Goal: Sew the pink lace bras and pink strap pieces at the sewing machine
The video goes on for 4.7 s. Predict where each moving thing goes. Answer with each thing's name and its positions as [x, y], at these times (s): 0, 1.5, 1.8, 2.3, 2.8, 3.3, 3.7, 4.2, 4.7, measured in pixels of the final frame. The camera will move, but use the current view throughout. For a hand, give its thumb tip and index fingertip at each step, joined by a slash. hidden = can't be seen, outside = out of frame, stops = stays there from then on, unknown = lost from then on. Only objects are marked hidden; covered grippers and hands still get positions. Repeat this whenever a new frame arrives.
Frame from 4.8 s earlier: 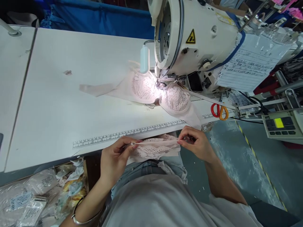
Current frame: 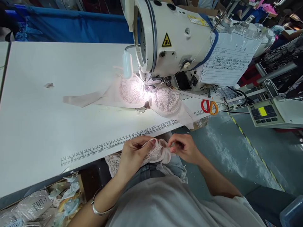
pink lace bra: [159, 153] [137, 158] [143, 157] [135, 152] stops
black thread snips: hidden [161, 145] [162, 142] [164, 90] [163, 92] [159, 100] [157, 101] [157, 97] [158, 101]
right hand: [169, 149]/[169, 147] [159, 144]/[160, 146] [166, 142]/[164, 145] [161, 91]/[162, 89] [163, 92]/[159, 89] [162, 96]/[150, 96] [162, 97]/[150, 96] [159, 98]/[158, 98] [162, 97]/[150, 95]

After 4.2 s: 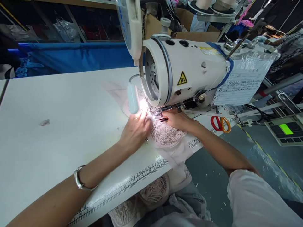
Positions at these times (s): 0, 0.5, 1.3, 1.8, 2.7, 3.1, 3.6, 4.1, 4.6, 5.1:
pink lace bra: [151, 124] [153, 126] [150, 126] [149, 125] [138, 125] [138, 125] [137, 124] [135, 123] [132, 121] [130, 120]
black thread snips: [163, 119] [165, 124] [164, 125] [168, 123] [166, 128] stops
left hand: [144, 124]/[148, 123] [156, 132]/[155, 121] [142, 124]/[151, 118] [156, 132]/[157, 135] [151, 125]/[151, 127] [150, 126]/[151, 126] [148, 124]/[149, 127] [147, 125]/[152, 124] [153, 128]/[155, 129] [148, 128]/[156, 124]
right hand: [166, 120]/[165, 121] [170, 120]/[156, 119] [168, 121]/[156, 120] [168, 121]/[158, 121] [163, 121]/[154, 123] [165, 120]/[156, 123] [164, 120]/[156, 123] [165, 120]/[157, 125] [164, 120]/[159, 125] [165, 120]/[161, 126]

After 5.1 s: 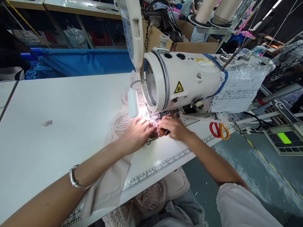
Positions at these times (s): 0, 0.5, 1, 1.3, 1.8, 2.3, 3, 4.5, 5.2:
pink lace bra: [130, 123] [128, 122] [123, 115] [122, 112] [120, 111] [119, 111] [128, 178] outside outside
black thread snips: [166, 132] [166, 130] [167, 127] [169, 119] hidden hidden [146, 153] [196, 193] [198, 189]
left hand: [147, 131]/[155, 128] [141, 126]/[151, 125] [141, 122]/[149, 121] [139, 119]/[147, 118] [144, 119]/[147, 112] [136, 115]/[139, 111] [127, 172]/[125, 163] outside outside
right hand: [164, 124]/[160, 130] [166, 124]/[158, 129] [170, 123]/[162, 127] [164, 118]/[166, 118] unknown

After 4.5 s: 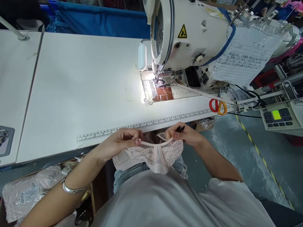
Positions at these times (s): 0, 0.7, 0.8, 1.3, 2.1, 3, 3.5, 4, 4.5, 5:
pink lace bra: [156, 156] [156, 163] [157, 163] [157, 164] [154, 163] [156, 164] [157, 164] [159, 164] [159, 164] [170, 149]
black thread snips: [180, 129] [182, 129] [183, 129] [184, 129] [175, 136] [171, 141] [173, 141] [175, 141] [176, 141] [189, 146]
left hand: [143, 141]/[129, 146] [140, 136]/[129, 142] [140, 136]/[129, 143] [142, 137]/[130, 143] [146, 135]/[135, 142] [147, 135]/[135, 141] [147, 135]/[135, 142] [147, 135]/[135, 142] [148, 135]/[135, 141] [167, 153]/[170, 144]
right hand: [172, 137]/[181, 139] [179, 136]/[183, 137] [180, 137]/[184, 138] [181, 138]/[184, 137] [169, 148]/[172, 145] [162, 152]/[164, 156] [164, 152]/[165, 155] [166, 153]/[165, 156] [167, 153]/[166, 156] [177, 148]/[180, 153]

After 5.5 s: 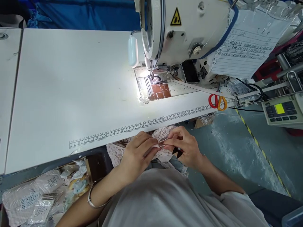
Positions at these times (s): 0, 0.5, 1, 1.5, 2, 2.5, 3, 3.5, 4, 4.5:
pink lace bra: [162, 146] [156, 154] [151, 146] [151, 146] [155, 149] [161, 147] [163, 145] [163, 144] [165, 143] [163, 144]
black thread snips: [179, 149] [184, 151] [189, 139] [184, 133] [178, 138] [180, 141] [182, 132] [183, 130] [189, 123] [178, 129]
left hand: [157, 145]/[160, 146] [143, 141]/[144, 143] [134, 139]/[135, 139] [131, 137]/[132, 137] [157, 157]/[157, 142] [158, 143]/[156, 148] [159, 143]/[155, 149] [159, 140]/[153, 143] [165, 136]/[162, 141] [167, 137]/[165, 139]
right hand: [167, 144]/[163, 146] [171, 153]/[173, 155] [176, 137]/[179, 141] [173, 131]/[173, 134] [167, 144]/[171, 146] [166, 146]/[169, 138] [169, 137]/[173, 138] [169, 135]/[175, 132] [176, 122]/[173, 132] [165, 132]/[168, 133]

